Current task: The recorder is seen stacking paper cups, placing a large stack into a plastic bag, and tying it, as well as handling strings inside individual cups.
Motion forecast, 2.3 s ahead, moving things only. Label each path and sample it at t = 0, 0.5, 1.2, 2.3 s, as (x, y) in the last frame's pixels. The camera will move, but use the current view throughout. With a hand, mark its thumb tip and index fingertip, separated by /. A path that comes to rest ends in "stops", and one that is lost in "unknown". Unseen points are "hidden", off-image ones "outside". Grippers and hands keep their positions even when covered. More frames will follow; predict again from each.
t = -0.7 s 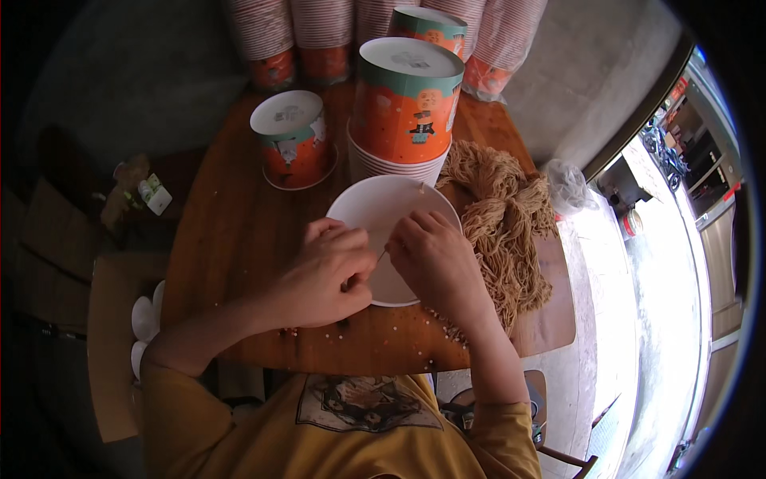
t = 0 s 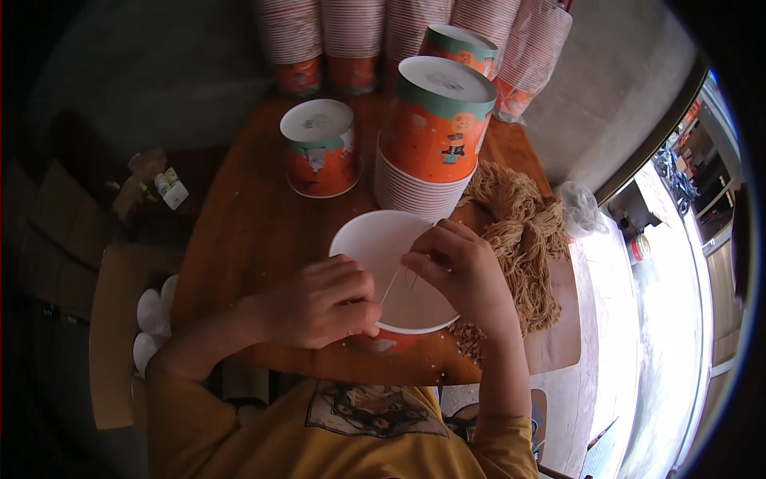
orange and green paper bucket: (393, 275) (213, 199) (304, 131) (323, 138)
orange and green paper bucket: (321, 148) (315, 147) (352, 227) (351, 228)
left hand: (371, 329)/(361, 321) (151, 171)/(178, 159) (268, 145)/(275, 138) (352, 274)/(362, 258)
right hand: (413, 259)/(420, 254) (340, 171)/(340, 142) (398, 257)/(396, 245) (504, 269)/(501, 260)

